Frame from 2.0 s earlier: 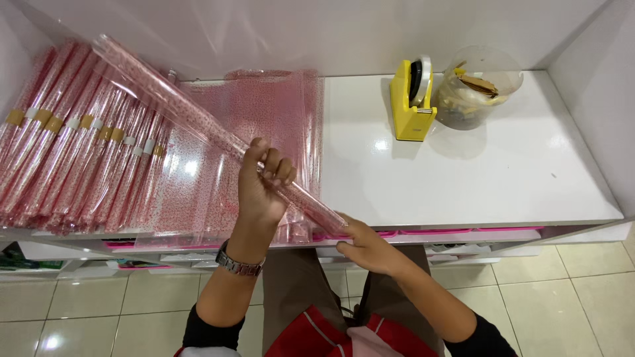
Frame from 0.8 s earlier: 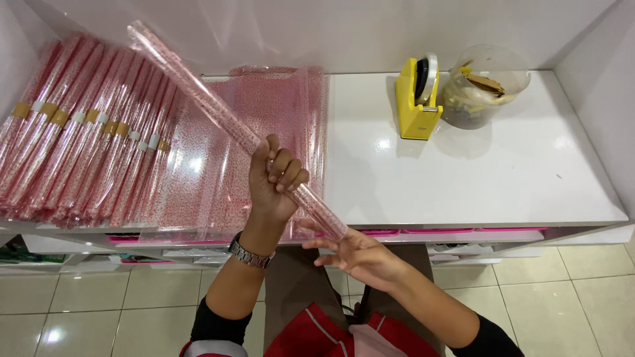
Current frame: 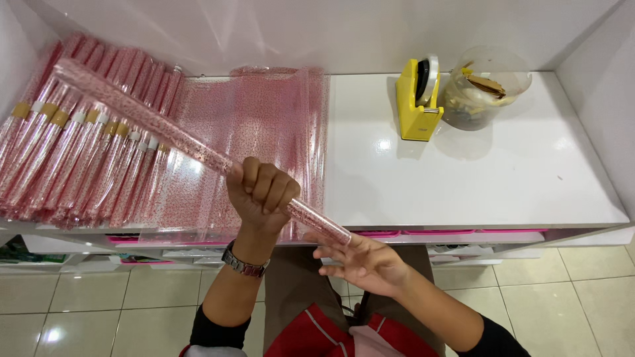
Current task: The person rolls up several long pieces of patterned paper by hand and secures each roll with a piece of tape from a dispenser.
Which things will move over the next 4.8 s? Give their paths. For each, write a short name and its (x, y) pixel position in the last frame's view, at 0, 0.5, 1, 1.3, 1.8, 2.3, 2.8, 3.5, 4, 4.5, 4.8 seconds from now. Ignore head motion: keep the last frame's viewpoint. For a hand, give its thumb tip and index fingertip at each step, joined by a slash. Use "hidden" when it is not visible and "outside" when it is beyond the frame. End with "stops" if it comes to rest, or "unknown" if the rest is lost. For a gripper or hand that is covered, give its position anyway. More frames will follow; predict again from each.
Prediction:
rolled pink patterned wrapping sheet: (216, 161) (221, 160) (218, 155) (220, 153) (225, 153) (209, 162) (232, 161) (310, 192) (288, 216) (230, 190) (264, 207)
left hand: (237, 166)/(249, 191) (262, 155)/(260, 176) (253, 149)/(251, 174) (256, 147)/(256, 169) (254, 150)/(259, 171) (224, 168)/(244, 183) (266, 158)/(259, 167) (308, 208)/(302, 199) (318, 226)/(289, 228) (314, 175)/(282, 191) (292, 209)/(276, 217)
right hand: (359, 276)/(339, 246) (359, 225)/(331, 216) (356, 249)/(319, 220) (354, 234)/(324, 220) (340, 266)/(322, 224) (357, 253)/(324, 222) (354, 234)/(329, 229) (368, 200)/(374, 187) (395, 229)/(396, 227) (412, 224)/(383, 232) (413, 214)/(390, 231)

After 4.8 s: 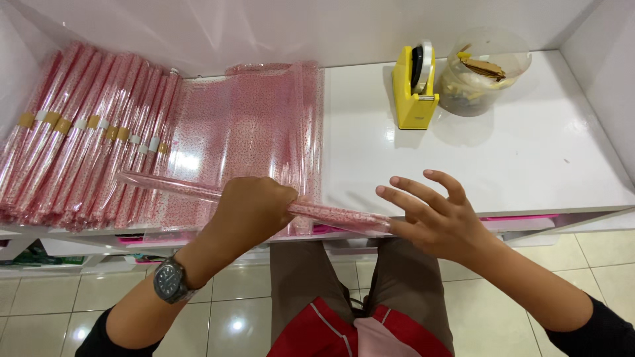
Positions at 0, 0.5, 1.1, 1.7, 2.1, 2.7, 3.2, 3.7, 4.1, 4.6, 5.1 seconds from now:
rolled pink patterned wrapping sheet: (258, 202) (253, 199) (218, 193) (210, 199) (143, 202) (223, 194) (210, 201) (224, 175) (244, 161) (286, 163) (289, 162)
left hand: (287, 203)/(272, 212) (290, 194)/(278, 204) (291, 177)/(268, 195) (275, 183)/(257, 201) (122, 187)/(142, 217) (215, 179)/(245, 212) (201, 183)/(237, 218) (216, 163)/(236, 186) (232, 165)/(251, 156) (283, 161)/(290, 151) (287, 164)/(284, 159)
right hand: (407, 203)/(384, 221) (373, 223)/(368, 213) (371, 221)/(356, 224) (382, 252)/(353, 233) (377, 226)/(355, 215) (347, 243)/(349, 217) (383, 231)/(365, 233) (377, 220)/(344, 226) (350, 235)/(345, 222) (500, 80)/(485, 62) (493, 71)/(482, 55)

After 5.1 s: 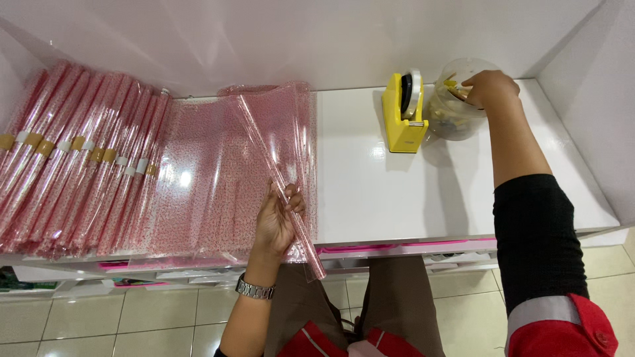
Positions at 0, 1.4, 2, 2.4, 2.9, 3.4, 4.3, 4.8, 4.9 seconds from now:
rolled pink patterned wrapping sheet: (280, 185) (281, 184) (185, 199) (197, 191) (172, 166) (240, 199) (218, 226) (247, 224) (255, 221)
small brown paper strip: hidden (411, 115) (345, 274) (373, 277) (331, 295) (398, 256) (408, 296) (459, 297) (433, 278)
left hand: (277, 188)/(275, 182) (275, 189)/(284, 177) (174, 191)/(193, 209) (189, 184)/(211, 205) (158, 160)/(192, 185) (245, 195)/(219, 204) (256, 244)/(211, 222) (265, 237)/(242, 216) (243, 197)/(255, 208)
right hand: (474, 99)/(463, 84) (420, 129)/(424, 103) (353, 262)/(334, 233) (360, 269)/(329, 250) (344, 282)/(320, 254) (408, 243)/(392, 231) (395, 274)/(377, 270) (429, 286)/(389, 260) (431, 288)/(393, 255)

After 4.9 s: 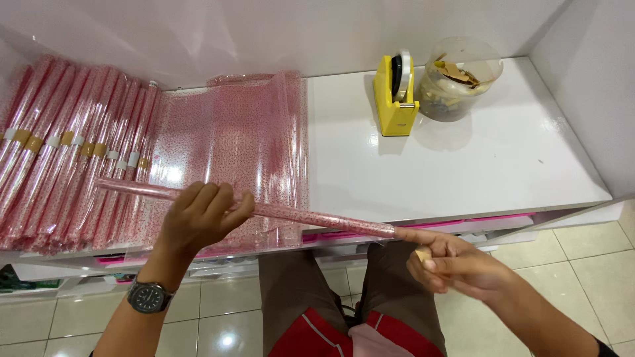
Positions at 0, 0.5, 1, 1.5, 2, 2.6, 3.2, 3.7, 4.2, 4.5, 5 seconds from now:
rolled pink patterned wrapping sheet: (246, 207) (280, 176) (327, 191) (328, 195) (337, 205) (349, 202) (355, 212) (324, 203) (323, 200) (316, 194) (318, 192)
small brown paper strip: (425, 256) (392, 223) (344, 217) (342, 218) (321, 210) (334, 224) (345, 237) (322, 223) (320, 223) (314, 219) (317, 213)
left hand: (233, 185)/(246, 195) (278, 213)/(280, 183) (325, 224)/(319, 199) (323, 224)/(307, 221) (329, 231)/(294, 237) (338, 233)/(310, 229) (333, 245)/(345, 235) (320, 232)/(314, 233) (321, 229)/(312, 228) (314, 226)/(307, 227) (317, 222)/(309, 223)
right hand: (423, 266)/(386, 236) (391, 222)/(393, 192) (339, 214)/(341, 204) (333, 219)/(336, 210) (338, 223)/(355, 178) (345, 230)/(360, 184) (345, 238)/(343, 194) (353, 193)/(350, 157) (409, 91)/(409, 98) (409, 92)/(406, 99) (414, 103)/(412, 106)

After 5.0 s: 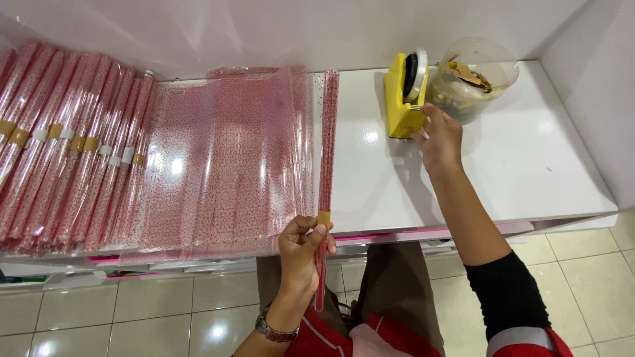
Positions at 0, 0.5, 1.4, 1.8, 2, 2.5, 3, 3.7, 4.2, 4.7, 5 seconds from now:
rolled pink patterned wrapping sheet: (324, 195) (330, 196) (343, 206) (355, 210) (359, 213) (393, 191) (293, 165) (126, 161) stops
small brown paper strip: (323, 218) (328, 219) (336, 222) (346, 229) (350, 234) (380, 214) (286, 191) (123, 167) (126, 161) stops
left hand: (323, 227)/(315, 227) (325, 228)/(316, 228) (336, 229)/(330, 234) (346, 234)/(338, 235) (347, 236)/(340, 238) (369, 268)/(356, 239) (272, 242)/(263, 225) (142, 199)/(130, 185) (135, 197)/(140, 172) (140, 199)/(144, 172) (138, 202)/(146, 178)
right hand: (426, 106)/(423, 108) (428, 121)/(431, 131) (337, 219)/(348, 214) (352, 230)/(356, 222) (357, 231)/(363, 226) (373, 208)/(394, 156) (344, 203)/(338, 180) (326, 205)/(326, 181) (273, 184)/(302, 132) (300, 194)/(297, 150) (286, 189)/(281, 146)

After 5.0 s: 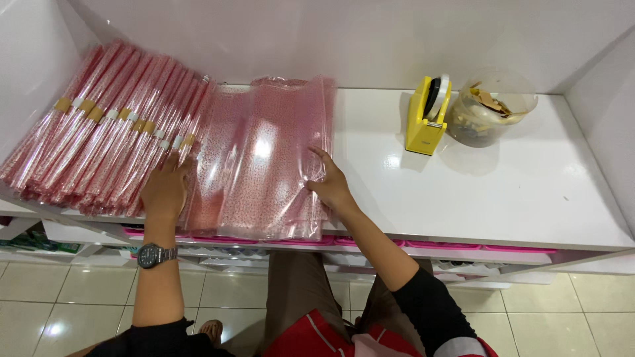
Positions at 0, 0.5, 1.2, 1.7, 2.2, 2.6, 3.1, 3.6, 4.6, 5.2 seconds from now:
stack of pink patterned sheets: (262, 161) (273, 161) (330, 164) (344, 168) (337, 165) (338, 164) (332, 164) (318, 166) stops
clear dotted wrapping sheet: hidden hidden hidden hidden hidden hidden hidden hidden (422, 87) (357, 144)
left hand: (181, 183)/(190, 164) (172, 178)/(185, 162) (177, 179)/(187, 165) (186, 180)/(192, 166) (265, 216)/(268, 197) (290, 244)/(297, 233) (278, 230)/(265, 234) (286, 212)/(290, 209) (389, 241)/(397, 213) (380, 240)/(379, 222)
right hand: (310, 186)/(311, 147) (326, 184)/(327, 143) (380, 194)/(384, 150) (397, 184)/(406, 144) (367, 239)/(357, 216) (349, 250)/(338, 240) (343, 254)/(338, 236) (335, 231)/(330, 210) (442, 177)/(444, 162) (380, 177)/(384, 149)

